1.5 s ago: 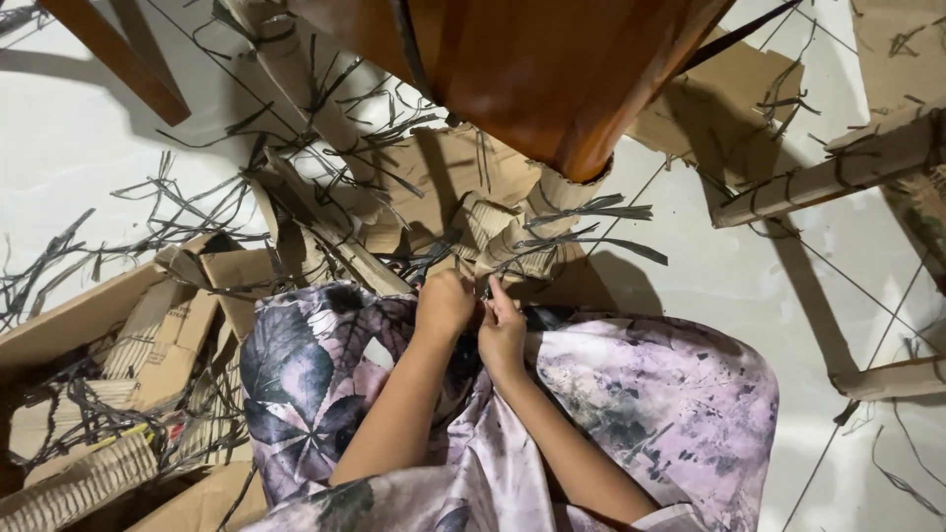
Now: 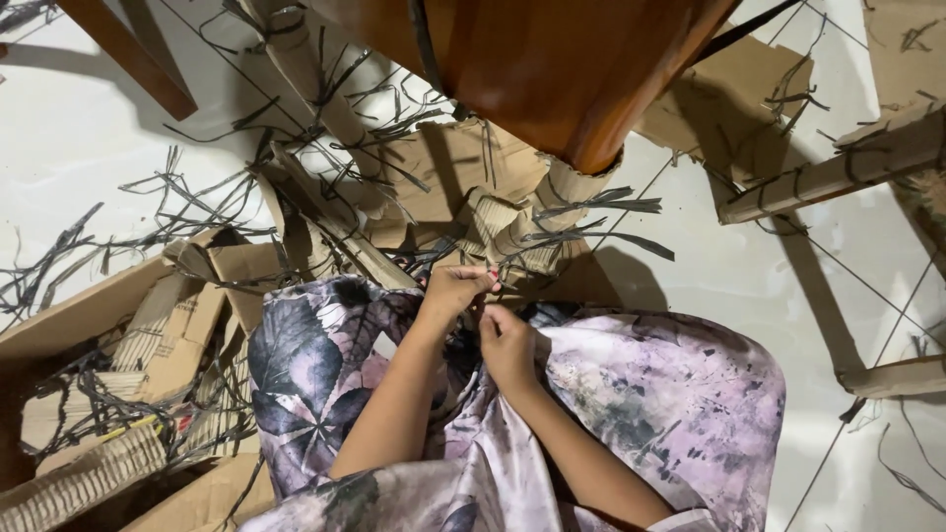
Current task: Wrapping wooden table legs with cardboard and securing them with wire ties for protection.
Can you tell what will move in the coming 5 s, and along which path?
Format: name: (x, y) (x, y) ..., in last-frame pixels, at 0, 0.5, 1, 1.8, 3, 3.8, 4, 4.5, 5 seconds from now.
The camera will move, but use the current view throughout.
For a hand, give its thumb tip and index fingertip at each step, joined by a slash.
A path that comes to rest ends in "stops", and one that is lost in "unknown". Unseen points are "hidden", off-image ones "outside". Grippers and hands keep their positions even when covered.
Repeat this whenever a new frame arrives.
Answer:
black plastic tie string: (492, 281) (498, 274) (495, 276) (499, 278) (494, 272) (507, 273) (511, 269) (507, 271) (515, 270)
left hand: (492, 279)/(489, 270) (493, 284)/(491, 271) (493, 296)/(494, 274) (489, 282)/(485, 286) (449, 252)/(457, 252) (483, 275)/(488, 284) (497, 271)/(493, 275) (498, 272)/(501, 279) (504, 268)/(505, 264)
right hand: (482, 317)/(481, 308) (498, 284)/(507, 275) (494, 287)/(502, 279) (505, 289)/(507, 284) (514, 284)/(530, 289) (526, 272)/(532, 276) (518, 277)/(520, 276) (515, 286)/(518, 277) (531, 261)/(539, 263)

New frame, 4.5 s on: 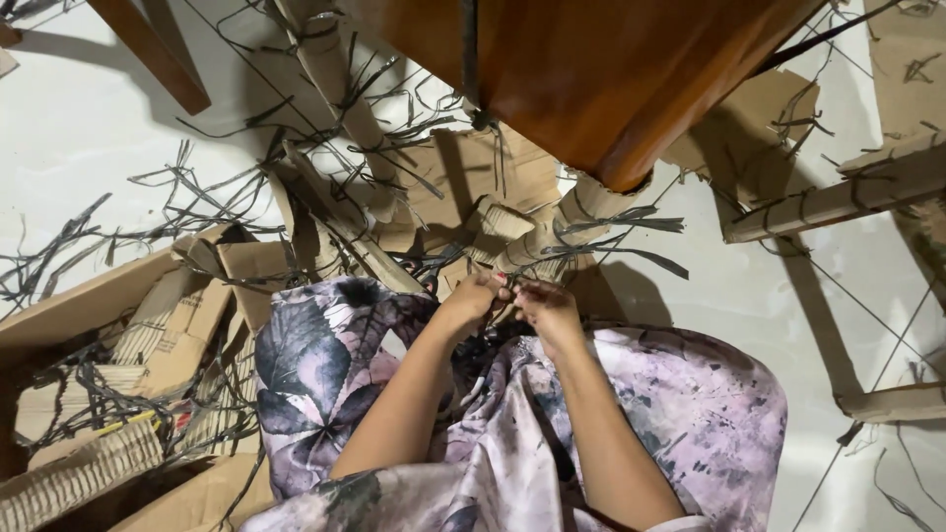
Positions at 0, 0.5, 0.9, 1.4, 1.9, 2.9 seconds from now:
right hand: (519, 295)/(522, 286) (536, 271)/(543, 272) (512, 299)/(510, 294) (501, 292)/(495, 299) (512, 286)/(512, 287) (511, 288)/(510, 285)

